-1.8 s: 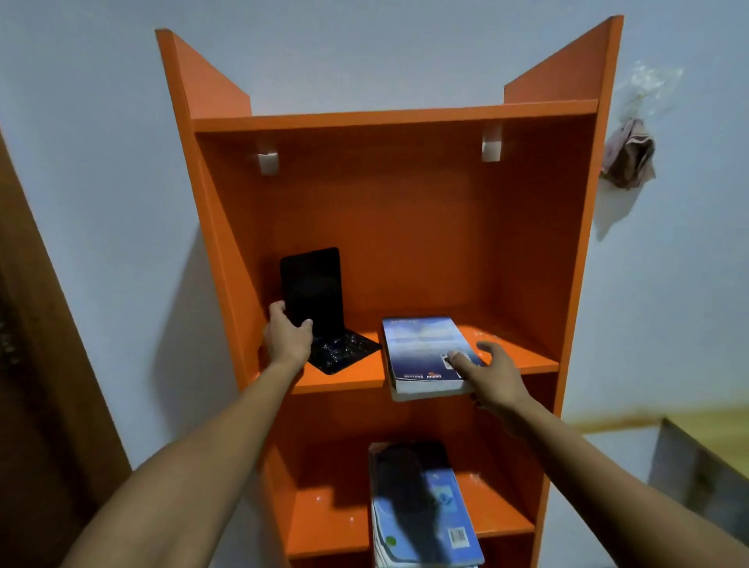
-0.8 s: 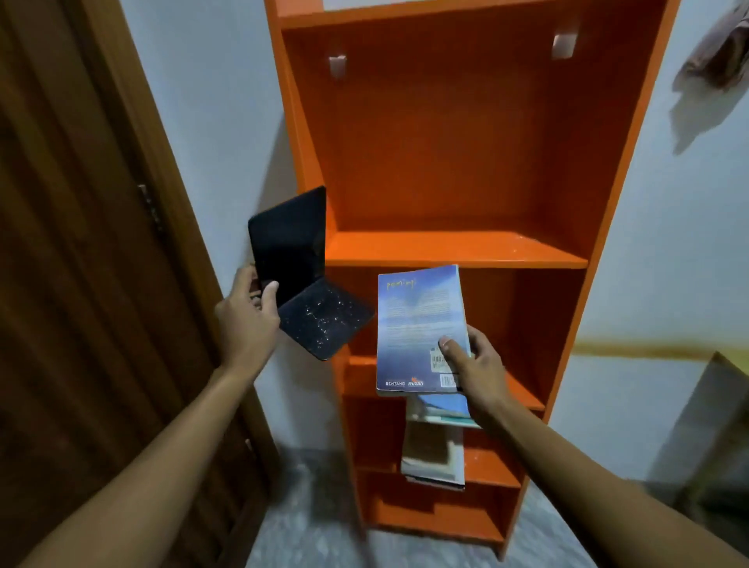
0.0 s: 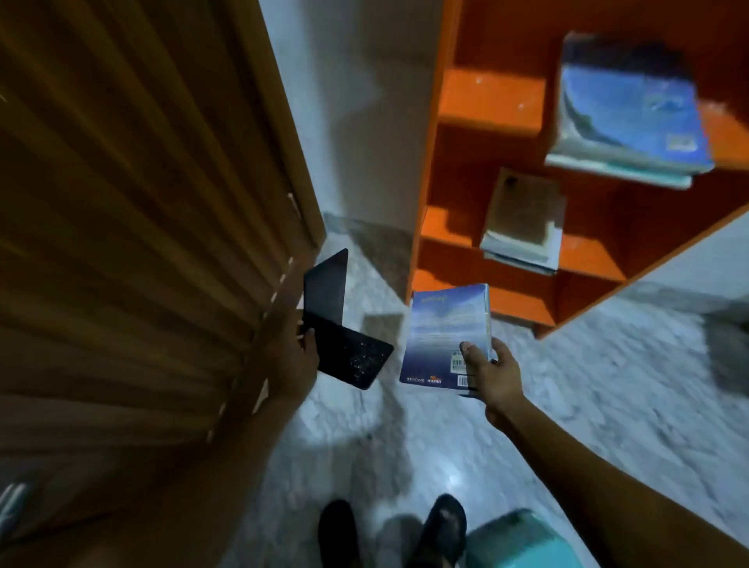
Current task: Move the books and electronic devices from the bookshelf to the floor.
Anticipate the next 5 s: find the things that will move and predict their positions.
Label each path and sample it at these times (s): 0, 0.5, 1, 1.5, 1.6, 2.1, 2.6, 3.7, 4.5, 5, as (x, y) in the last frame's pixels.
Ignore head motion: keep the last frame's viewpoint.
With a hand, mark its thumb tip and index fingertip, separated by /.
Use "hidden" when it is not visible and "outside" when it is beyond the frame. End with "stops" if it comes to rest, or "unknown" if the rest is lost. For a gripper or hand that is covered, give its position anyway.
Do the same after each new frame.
small black open laptop-like device: (336, 328) (370, 367) (378, 365) (373, 376) stops
thick purple-blue paperback: (447, 337) (420, 386) (416, 397) (414, 423) stops
stack of blue textbooks: (630, 108) (630, 108) (630, 108) (630, 108) (630, 108) (630, 108) (611, 136) (570, 237) (478, 350) (441, 377)
stack of books with beige cover: (524, 220) (524, 220) (524, 220) (524, 220) (524, 220) (524, 220) (522, 230) (496, 267) (433, 380) (411, 413)
left hand: (315, 322)/(306, 306) (354, 368)/(354, 361) (363, 368)/(362, 362) (361, 364)/(354, 348) (361, 345)/(355, 328) (437, 238)/(424, 210) (500, 236)/(478, 221) (483, 275)/(475, 273) (418, 381)/(417, 381) (400, 397)/(400, 394)
right hand: (466, 343)/(473, 338) (434, 388)/(440, 387) (430, 402)/(435, 407) (443, 378)/(449, 381) (450, 357)/(459, 353) (586, 249)/(613, 236) (665, 158)/(658, 163) (579, 250)/(592, 235) (495, 359)/(501, 346) (452, 392)/(455, 382)

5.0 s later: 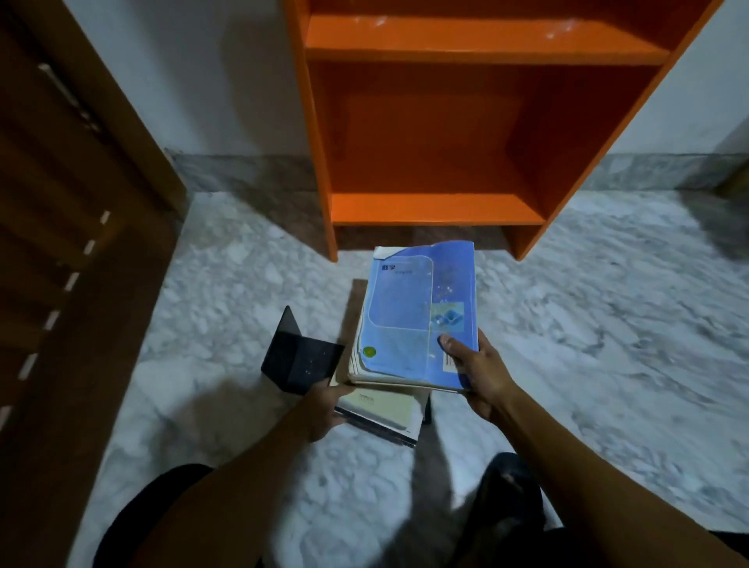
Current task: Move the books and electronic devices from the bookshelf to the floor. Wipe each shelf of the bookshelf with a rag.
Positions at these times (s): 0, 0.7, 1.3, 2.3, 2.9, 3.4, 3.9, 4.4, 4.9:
stack of blue textbooks: (417, 315) (382, 367) (442, 275) hidden hidden hidden hidden hidden hidden
stack of books with beige cover: (382, 408) (328, 398) (328, 398) hidden hidden hidden hidden hidden hidden
left hand: (355, 386)/(355, 384) (335, 334)/(331, 327) (460, 16)/(418, 22) unknown
right hand: (442, 341)/(441, 325) (411, 385)/(424, 373) (582, 105)/(596, 95) unknown

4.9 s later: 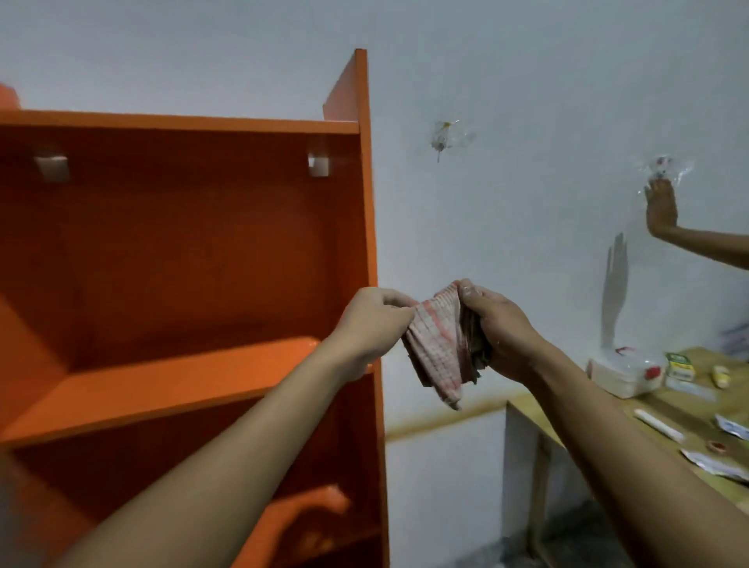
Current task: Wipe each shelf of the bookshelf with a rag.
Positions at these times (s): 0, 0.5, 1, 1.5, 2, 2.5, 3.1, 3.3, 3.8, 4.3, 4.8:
red and white checked rag: (444, 342) (199, 485) (228, 419) (296, 335) (191, 392) (291, 327) (155, 387) (108, 427) (234, 334) (78, 417) (160, 345)
left hand: (415, 316)/(426, 317) (185, 401)/(208, 397) (183, 379)/(198, 365) (127, 404)/(130, 392) (124, 409)/(132, 393) (92, 414)/(97, 395) (94, 416)/(96, 398) (83, 421)/(90, 400) (90, 422)/(92, 401) outside outside
right hand: (461, 283)/(443, 308) (243, 409)/(222, 439) (272, 384)/(248, 387) (295, 332)/(307, 336) (199, 403)/(190, 385) (295, 331)/(305, 323) (161, 397)/(159, 382) (148, 423)/(98, 414) (230, 338)/(244, 343) (97, 425)/(75, 414) (174, 346)/(164, 349)

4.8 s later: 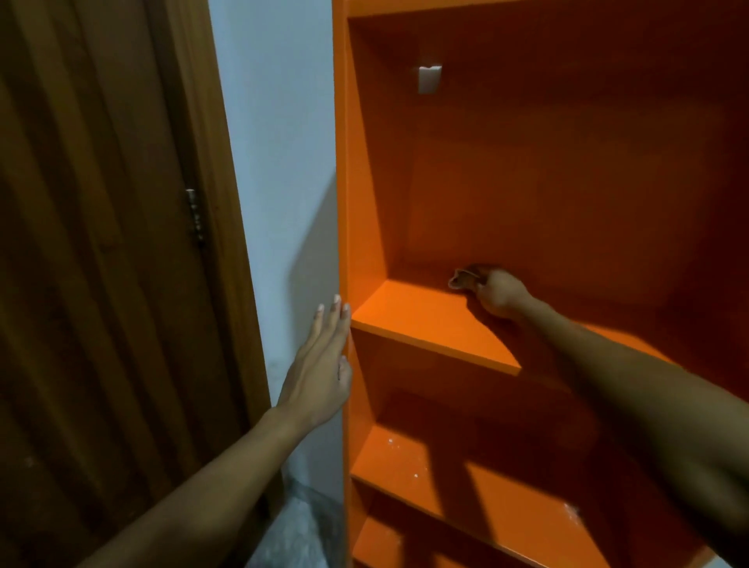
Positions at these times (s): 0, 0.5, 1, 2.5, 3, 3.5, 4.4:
red and white checked rag: (466, 279) (395, 270) (358, 323) (568, 508) (571, 496) (573, 486) (483, 454)
left hand: (344, 351)/(343, 300) (341, 351)/(342, 300) (317, 349)/(341, 300) (435, 514)/(429, 477) unknown
right hand: (474, 283)/(462, 282) (396, 265)/(395, 282) (366, 344)/(351, 334) (578, 529)/(582, 487) unknown

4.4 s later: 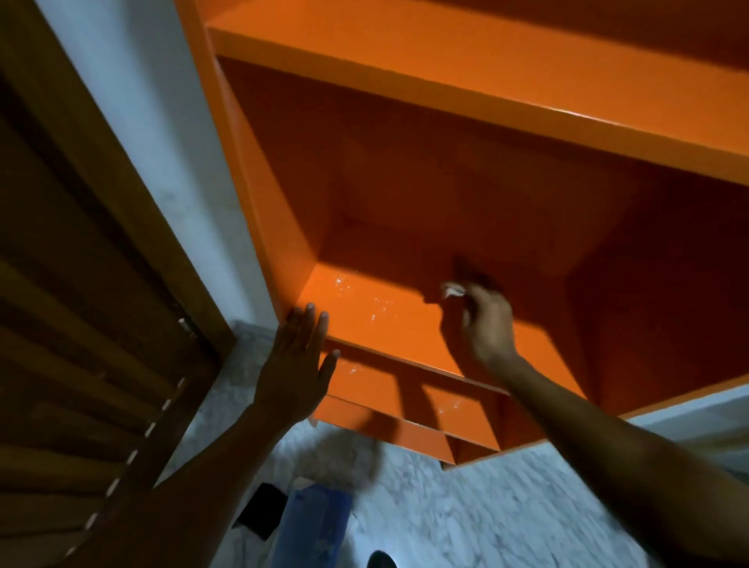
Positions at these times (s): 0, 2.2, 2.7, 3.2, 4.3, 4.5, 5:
red and white checked rag: (456, 289) (300, 335) (430, 377) (548, 433) (395, 431) (417, 415) (450, 379)
left hand: (335, 349)/(320, 319) (271, 347)/(265, 302) (320, 386)/(311, 333) (401, 442)/(402, 396) (380, 406)/(372, 377) (375, 411)/(367, 379) (375, 407)/(365, 378)
right hand: (465, 299)/(446, 280) (321, 353)/(293, 340) (452, 403)/(433, 387) (568, 466)/(537, 438) (413, 443)/(391, 425) (430, 430)/(415, 409) (442, 384)/(446, 379)

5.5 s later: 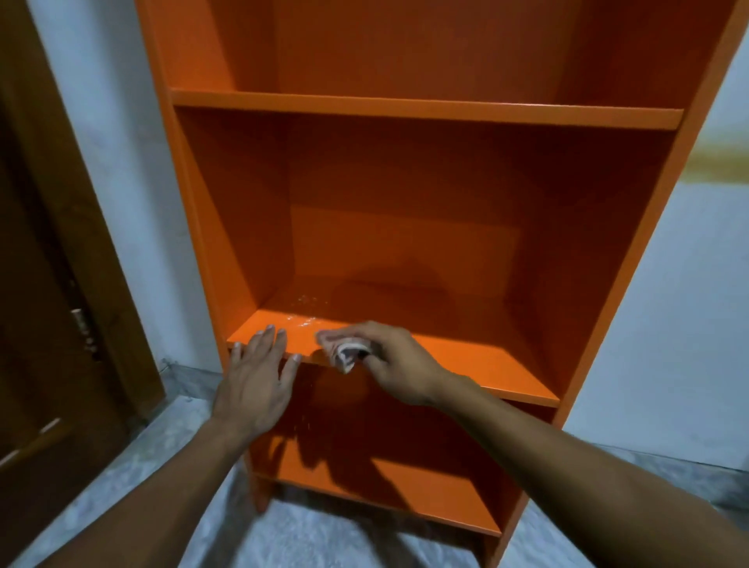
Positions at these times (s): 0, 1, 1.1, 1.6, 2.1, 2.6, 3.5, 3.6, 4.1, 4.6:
red and white checked rag: (346, 350) (269, 350) (263, 355) (314, 270) (257, 308) (231, 345) (496, 404) (510, 418) (452, 481) (421, 477)
left hand: (299, 350)/(281, 327) (206, 361)/(207, 317) (204, 360)/(200, 308) (215, 350)/(210, 293) (206, 347)/(201, 288) (213, 349)/(209, 289) (338, 479)/(333, 419) (351, 489)/(349, 434) (366, 509)/(359, 471) (339, 497)/(318, 479)
right hand: (374, 359)/(329, 335) (279, 362)/(255, 346) (274, 360)/(246, 346) (311, 275)/(311, 277) (255, 304)/(258, 311) (256, 377)/(247, 367) (522, 433)/(498, 423) (537, 443)/(513, 432) (461, 491)/(445, 465) (420, 478)/(427, 467)

